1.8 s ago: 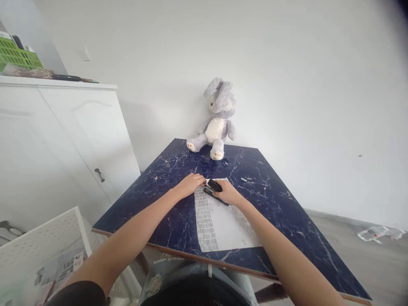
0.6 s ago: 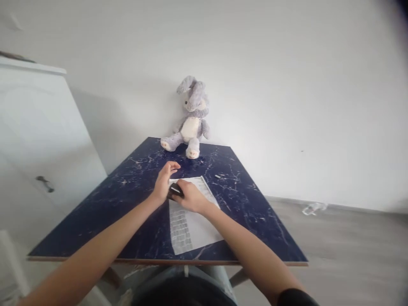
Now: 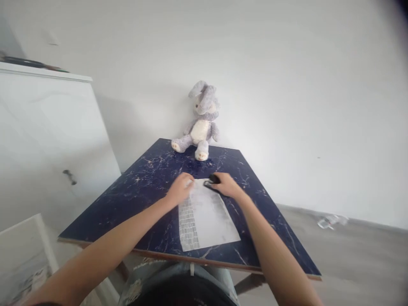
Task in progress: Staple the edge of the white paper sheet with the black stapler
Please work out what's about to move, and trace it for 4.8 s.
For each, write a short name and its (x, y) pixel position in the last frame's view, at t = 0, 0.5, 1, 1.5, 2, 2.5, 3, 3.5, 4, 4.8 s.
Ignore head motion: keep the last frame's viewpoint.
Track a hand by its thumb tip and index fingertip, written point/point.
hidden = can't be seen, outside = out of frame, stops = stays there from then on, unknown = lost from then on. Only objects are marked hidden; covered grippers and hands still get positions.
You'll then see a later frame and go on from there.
black stapler: (213, 182) (227, 192) (230, 196) (226, 200) (219, 201) (214, 208) (212, 208) (228, 204) (217, 208) (196, 185)
white paper sheet: (204, 215) (204, 217) (194, 212) (192, 210) (189, 207) (189, 201) (189, 201) (187, 198) (187, 202) (195, 210)
left hand: (198, 182)/(199, 182) (210, 209)/(213, 193) (204, 204)/(210, 195) (207, 208)/(212, 196) (207, 209)/(212, 198) (204, 208)/(210, 197) (202, 210)/(208, 197) (200, 209)/(207, 196) (200, 212)/(208, 194) (165, 161)/(157, 172)
right hand: (212, 185)/(216, 185) (222, 195)/(226, 195) (229, 202)/(230, 200) (222, 206)/(223, 203) (216, 207)/(216, 203) (211, 215)/(207, 212) (205, 190)/(205, 198) (203, 200)/(201, 194) (221, 215)/(220, 208) (199, 191)/(200, 188)

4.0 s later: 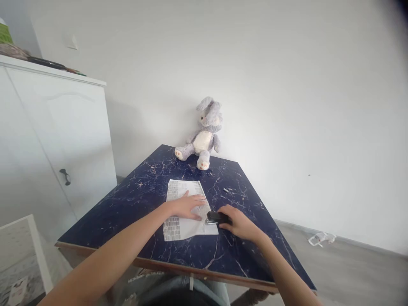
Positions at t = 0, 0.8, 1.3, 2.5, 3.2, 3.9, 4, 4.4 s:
black stapler: (219, 218) (198, 194) (224, 207) (224, 207) (198, 201) (228, 197) (227, 199) (222, 201)
white paper sheet: (188, 211) (196, 220) (196, 220) (196, 220) (196, 220) (199, 224) stops
left hand: (203, 221)/(209, 204) (171, 169)/(162, 178) (173, 175)/(161, 183) (156, 164)/(147, 174) (191, 189)/(189, 190) (210, 204)/(210, 194) (209, 202)/(210, 194) (215, 214)/(217, 202)
right hand: (224, 226)/(222, 219) (201, 200)/(201, 198) (237, 195)/(231, 192) (172, 192)/(165, 185) (200, 198)/(203, 197) (233, 200)/(231, 199) (232, 202)/(230, 201) (226, 203)/(225, 203)

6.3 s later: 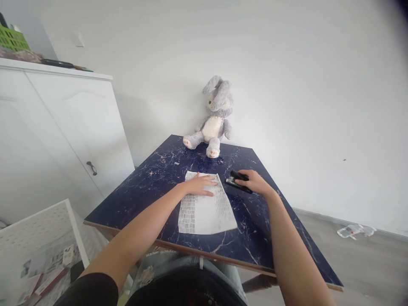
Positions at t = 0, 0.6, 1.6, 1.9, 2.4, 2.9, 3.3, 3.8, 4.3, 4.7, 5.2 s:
black stapler: (240, 180) (210, 181) (208, 174) (216, 173) (215, 184) (215, 184) (215, 184) (210, 181) stops
small strip of staples: hidden hidden hidden hidden hidden (229, 169) (239, 174) stops
left hand: (213, 195)/(219, 184) (201, 168)/(206, 170) (201, 164)/(203, 169) (197, 163)/(199, 167) (214, 173)/(216, 176) (184, 160)/(187, 158) (177, 164)/(180, 165) (201, 178)/(201, 178) (201, 178)/(202, 179) (198, 177)/(201, 176) (208, 182)/(209, 174)
right hand: (234, 180)/(235, 179) (208, 183)/(208, 180) (217, 178)/(206, 173) (219, 178)/(214, 172) (216, 176)/(213, 168) (230, 171)/(229, 170) (240, 175)/(240, 174) (207, 186)/(208, 177) (209, 185)/(208, 177) stops

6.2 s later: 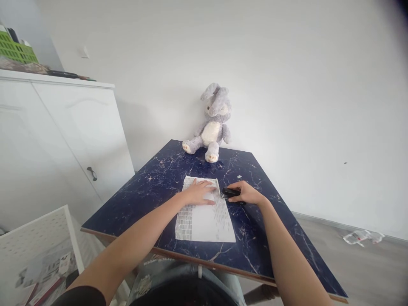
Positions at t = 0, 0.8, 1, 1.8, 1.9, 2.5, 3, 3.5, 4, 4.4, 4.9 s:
black stapler: (231, 194) (221, 209) (218, 209) (214, 209) (214, 209) (227, 209) (239, 208) (202, 194) (242, 206) stops
white paper sheet: (203, 211) (198, 209) (196, 208) (195, 211) (195, 212) (194, 211) (194, 216) stops
left hand: (216, 206)/(219, 190) (210, 200)/(217, 196) (210, 202)/(217, 198) (207, 206)/(214, 199) (207, 206)/(214, 200) (204, 203)/(213, 200) (205, 206)/(213, 197) (181, 165)/(172, 174) (182, 166)/(172, 173) (153, 157)/(147, 168) (131, 158)/(129, 170)
right hand: (229, 200)/(229, 196) (216, 214)/(215, 209) (212, 215)/(211, 211) (216, 199)/(215, 205) (216, 199)/(215, 206) (209, 202)/(213, 206) (232, 209)/(233, 205) (205, 199)/(206, 195) (244, 183)/(243, 179) (223, 180)/(230, 176) (169, 171)/(175, 167)

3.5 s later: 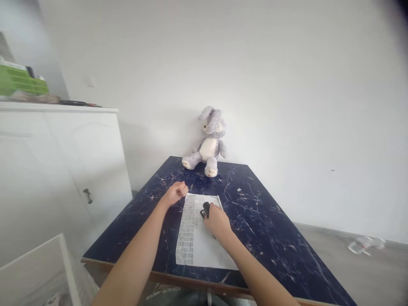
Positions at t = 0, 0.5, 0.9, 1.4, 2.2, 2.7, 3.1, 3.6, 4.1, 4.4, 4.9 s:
black stapler: (207, 211) (247, 221) (247, 221) (247, 221) (247, 221) (209, 215) (207, 217) (203, 203) (212, 203) (209, 211) (212, 217)
left hand: (185, 182)/(177, 191) (186, 183)/(176, 191) (158, 176)/(152, 186) (137, 178)/(134, 190) (183, 183)/(182, 190) (194, 191)/(198, 196) (194, 188)/(199, 196) (202, 194)/(203, 197) (193, 187)/(193, 190) (202, 193)/(202, 197) (210, 201)/(213, 201)
right hand: (210, 215)/(211, 212) (246, 196)/(245, 193) (226, 195)/(232, 190) (172, 189)/(178, 184) (207, 195)/(206, 199) (213, 221)/(210, 218) (211, 224)/(207, 216) (212, 208)/(203, 200) (214, 208)/(210, 202) (206, 214)/(207, 204) (212, 204)/(206, 200)

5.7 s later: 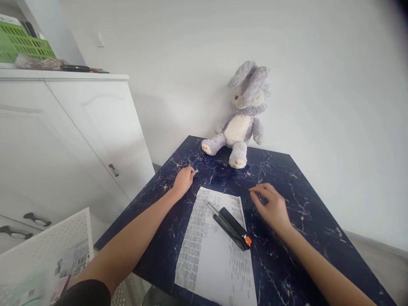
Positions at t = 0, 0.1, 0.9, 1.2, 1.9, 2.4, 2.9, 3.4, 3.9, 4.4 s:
black stapler: (232, 228) (232, 228) (233, 208) (233, 210) (233, 209) (233, 208) (234, 210) (256, 194) (259, 214) (254, 223)
white paper sheet: (215, 249) (215, 249) (215, 249) (215, 249) (215, 249) (215, 249) (215, 249) (219, 240) (220, 242) (219, 235)
left hand: (197, 172)/(197, 173) (201, 173)/(200, 173) (216, 193)/(219, 190) (216, 203)/(220, 205) (217, 203)/(221, 204) (215, 204)/(219, 204) (213, 207)/(218, 205) (222, 198)/(223, 193) (231, 227)/(238, 207) (229, 234)/(238, 211)
right hand: (253, 193)/(249, 190) (242, 202)/(239, 197) (233, 213)/(230, 200) (232, 213)/(229, 200) (232, 212)/(230, 204) (232, 212)/(230, 204) (234, 213)/(229, 205) (253, 199)/(252, 190) (256, 217)/(253, 207) (249, 228)/(243, 220)

